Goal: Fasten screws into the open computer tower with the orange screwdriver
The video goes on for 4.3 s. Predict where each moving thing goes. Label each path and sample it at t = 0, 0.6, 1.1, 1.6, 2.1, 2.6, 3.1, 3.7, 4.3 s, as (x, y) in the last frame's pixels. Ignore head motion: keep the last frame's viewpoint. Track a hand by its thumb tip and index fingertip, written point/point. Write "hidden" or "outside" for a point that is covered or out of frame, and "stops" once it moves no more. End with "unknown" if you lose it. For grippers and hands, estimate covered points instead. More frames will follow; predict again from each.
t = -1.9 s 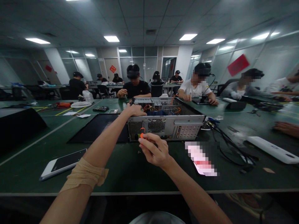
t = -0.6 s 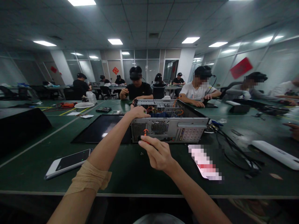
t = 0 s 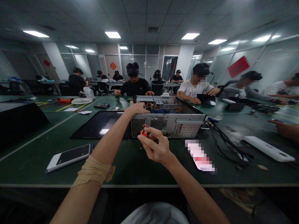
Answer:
right hand: (145, 141)/(139, 137) (139, 143)/(141, 137) (147, 141)/(140, 135) (138, 144)/(137, 138) (143, 143)/(139, 137) (139, 146)/(143, 139) (149, 142)/(144, 135) (147, 144)/(144, 138) (145, 141)/(145, 137)

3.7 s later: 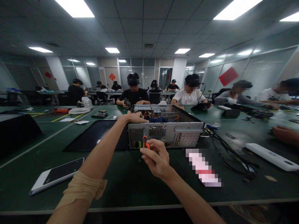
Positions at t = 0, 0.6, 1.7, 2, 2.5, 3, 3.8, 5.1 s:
orange and black screwdriver: (145, 142) (144, 142) (148, 140) (146, 147) (145, 145) (142, 146) (141, 147) (146, 145)
right hand: (145, 156)/(141, 150) (143, 153)/(142, 148) (149, 142)/(154, 146) (139, 147)/(147, 142) (146, 145)/(145, 143) (143, 151)/(146, 144) (144, 150)/(141, 146) (140, 146)/(144, 155)

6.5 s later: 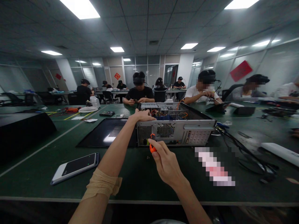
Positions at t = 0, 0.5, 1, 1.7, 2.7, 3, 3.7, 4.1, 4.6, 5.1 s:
orange and black screwdriver: (152, 141) (153, 140) (157, 139) (165, 145) (151, 152) (155, 152) (149, 161) (151, 160) (149, 162) (161, 160)
left hand: (156, 119)/(149, 117) (156, 119)/(149, 117) (156, 119)/(149, 117) (155, 119)/(149, 117) (154, 118)/(148, 117) (153, 118)/(148, 116) (152, 118)/(148, 116) (152, 118)/(147, 116) (152, 119)/(147, 117) (140, 109)/(139, 110)
right hand: (153, 152)/(147, 140) (153, 153)/(150, 146) (158, 150)/(157, 143) (170, 152)/(168, 147) (149, 160)/(152, 146) (152, 142)/(151, 144) (148, 151)/(147, 152) (149, 152)/(148, 152) (148, 152)/(147, 153) (163, 166)/(159, 159)

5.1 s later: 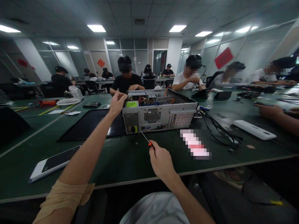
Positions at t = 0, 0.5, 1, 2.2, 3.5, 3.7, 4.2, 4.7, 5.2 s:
orange and black screwdriver: (149, 143) (151, 144) (150, 145) (149, 145) (145, 146) (145, 146) (145, 146) (145, 148) (136, 153)
small metal screw: (136, 144) (136, 144) (136, 144) (136, 141) (135, 135) stops
left hand: (125, 95)/(125, 96) (125, 127)/(122, 130) (133, 143)/(136, 141) (134, 141)/(137, 141) (135, 133)/(133, 135) (135, 134)/(132, 135) (135, 136)/(133, 133) (134, 136)/(133, 132) (135, 135)/(136, 132)
right hand: (151, 148)/(148, 143) (152, 148)/(151, 144) (152, 148)/(150, 145) (151, 149)/(148, 146) (149, 150)/(145, 145) (148, 151)/(145, 144) (148, 151)/(148, 147) (146, 154)/(144, 148) (135, 171)/(134, 149)

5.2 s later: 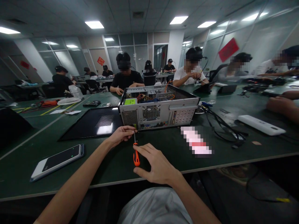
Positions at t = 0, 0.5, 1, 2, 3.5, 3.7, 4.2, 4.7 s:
orange and black screwdriver: (136, 151) (137, 152) (139, 149) (140, 147) (140, 147) (140, 147) (141, 148) (144, 143)
left hand: (135, 133)/(136, 130) (136, 138)/(139, 133) (134, 138)/(137, 134) (134, 138)/(134, 136) stops
right hand: (135, 170)/(133, 147) (134, 168)/(132, 152) (136, 163)/(135, 148) (139, 159)/(136, 147) (139, 159)/(137, 147) (140, 159)/(137, 148) (141, 159)/(138, 147) (151, 157)/(144, 146)

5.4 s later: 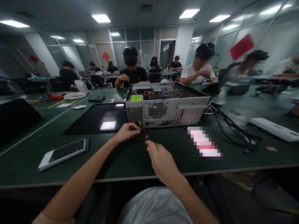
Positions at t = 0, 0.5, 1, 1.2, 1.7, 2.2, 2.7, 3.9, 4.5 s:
left hand: (141, 132)/(138, 131) (142, 132)/(142, 128) (143, 130)/(142, 131) (143, 131)/(142, 131) (144, 131)/(143, 130) (143, 131)/(143, 129) (143, 131)/(143, 129) (139, 126)/(140, 124) (140, 132)/(141, 131)
right hand: (149, 149)/(145, 144) (145, 150)/(144, 143) (147, 151)/(149, 146) (148, 148)/(149, 141) (150, 146)/(150, 143) (147, 150)/(149, 146) (144, 151)/(150, 142) (148, 145)/(150, 145) (143, 144)/(148, 141)

